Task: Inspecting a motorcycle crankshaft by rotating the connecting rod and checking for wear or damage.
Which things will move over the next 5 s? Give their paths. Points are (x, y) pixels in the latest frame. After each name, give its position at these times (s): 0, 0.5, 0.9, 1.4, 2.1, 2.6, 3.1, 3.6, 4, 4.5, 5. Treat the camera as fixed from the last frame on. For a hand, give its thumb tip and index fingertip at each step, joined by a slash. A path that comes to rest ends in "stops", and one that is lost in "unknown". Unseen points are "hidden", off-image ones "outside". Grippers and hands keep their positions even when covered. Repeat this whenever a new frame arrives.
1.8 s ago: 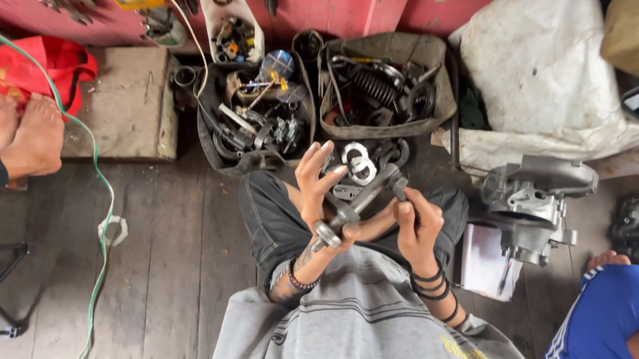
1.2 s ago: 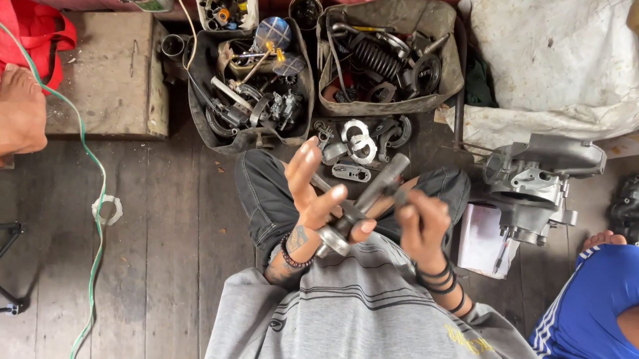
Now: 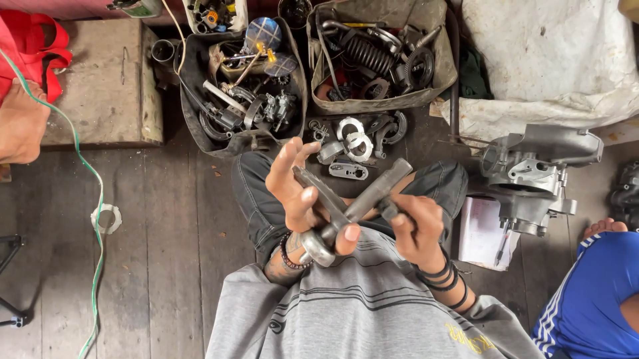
steel shaft with large gear and bearing: (352, 213) (358, 225) (355, 217) (349, 217) (349, 217) (350, 215) (345, 207) (343, 210) (344, 211) (343, 206) (346, 210)
small dark pinion gear shaft: (396, 215) (454, 179) (416, 200) (392, 218) (389, 221) (416, 187) (441, 194) (411, 189) (397, 204) (423, 186) (408, 191)
left hand: (347, 237)/(321, 198) (368, 220)/(345, 214) (329, 264)/(349, 206) (341, 257)/(338, 209) (358, 243)/(348, 211) (361, 230)/(346, 206) (353, 220)/(336, 194) (355, 220)/(339, 195) (352, 222)/(337, 197) (350, 216)/(334, 189) (357, 222)/(345, 199)
right hand: (402, 210)/(395, 200) (450, 192)/(439, 184) (406, 214)/(405, 197) (397, 216)/(396, 205) (393, 219)/(389, 206) (415, 199)/(411, 189) (436, 204)/(434, 186) (402, 203)/(406, 185) (399, 201)/(406, 183) (425, 201)/(422, 180) (412, 201)/(407, 181)

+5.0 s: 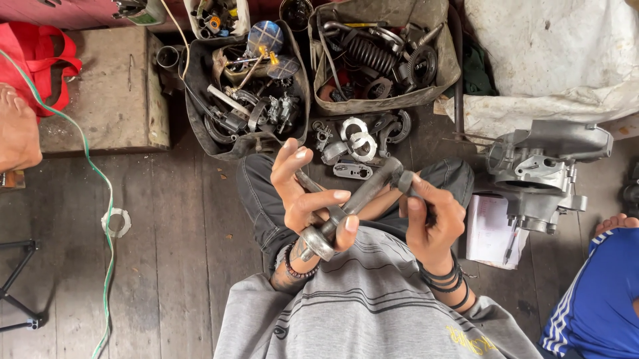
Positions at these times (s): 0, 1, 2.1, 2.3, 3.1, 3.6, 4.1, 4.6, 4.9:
steel shaft with large gear and bearing: (347, 209) (353, 219) (352, 214) (353, 214) (344, 208) (336, 192) (334, 189) (338, 202) (342, 203)
small dark pinion gear shaft: (410, 189) (405, 206) (405, 201) (407, 198) (420, 177) (396, 196) (463, 155) (415, 167) (414, 190)
left hand: (358, 221)/(346, 198) (366, 243)/(372, 231) (363, 236)/(370, 225) (364, 236)/(371, 225) (352, 213)/(347, 199) (330, 187)/(330, 173) (329, 186)/(325, 173) (347, 203)/(337, 190) (351, 207)/(341, 195)
right hand: (415, 199)/(409, 179) (408, 207)/(407, 189) (410, 204)/(410, 189) (412, 202)/(412, 187) (422, 187)/(421, 169) (394, 197)/(399, 183) (451, 167)/(457, 150) (398, 205)/(402, 186) (417, 205)/(425, 179)

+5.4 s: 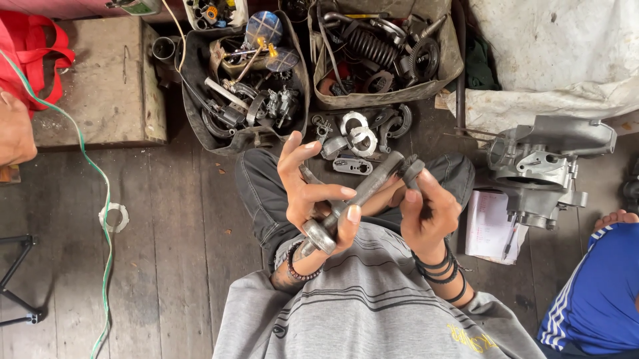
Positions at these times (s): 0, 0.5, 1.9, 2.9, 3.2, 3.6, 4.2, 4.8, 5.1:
steel shaft with large gear and bearing: (348, 203) (352, 205) (350, 202) (351, 203) (352, 202) (352, 201) (366, 211) (360, 209) (359, 209)
small dark pinion gear shaft: (415, 182) (408, 195) (395, 205) (396, 203) (377, 220) (382, 215) (422, 179) (395, 219) (396, 220)
left hand: (359, 208)/(350, 195) (363, 211)/(353, 199) (362, 207)/(354, 195) (363, 209)/(355, 197) (364, 208)/(357, 196) (367, 209)/(354, 190) (384, 228)/(384, 216) (377, 231)/(383, 219) (375, 239)/(382, 223)
right hand: (414, 194)/(420, 174) (399, 200)/(412, 180) (390, 206)/(399, 190) (389, 205)/(397, 190) (373, 219)/(374, 211) (379, 214)/(380, 200) (416, 194)/(423, 172) (390, 220)/(391, 207) (395, 220)/(398, 205)

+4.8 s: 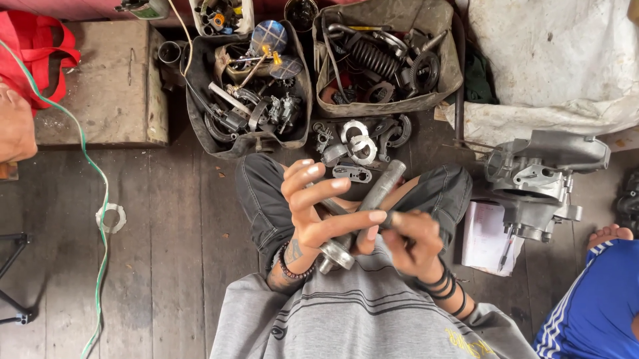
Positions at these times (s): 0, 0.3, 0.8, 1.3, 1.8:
small dark pinion gear shaft: (394, 225) (396, 226) (391, 229) (407, 203) (416, 199)
left hand: (379, 236)/(385, 224) (377, 244)/(384, 228) (376, 241)/(380, 227) (371, 240)/(375, 226) (367, 231)/(367, 219)
right hand: (390, 227)/(391, 214) (395, 227)/(398, 212) (381, 231)/(386, 217) (396, 214)/(405, 198) (404, 214)/(415, 197)

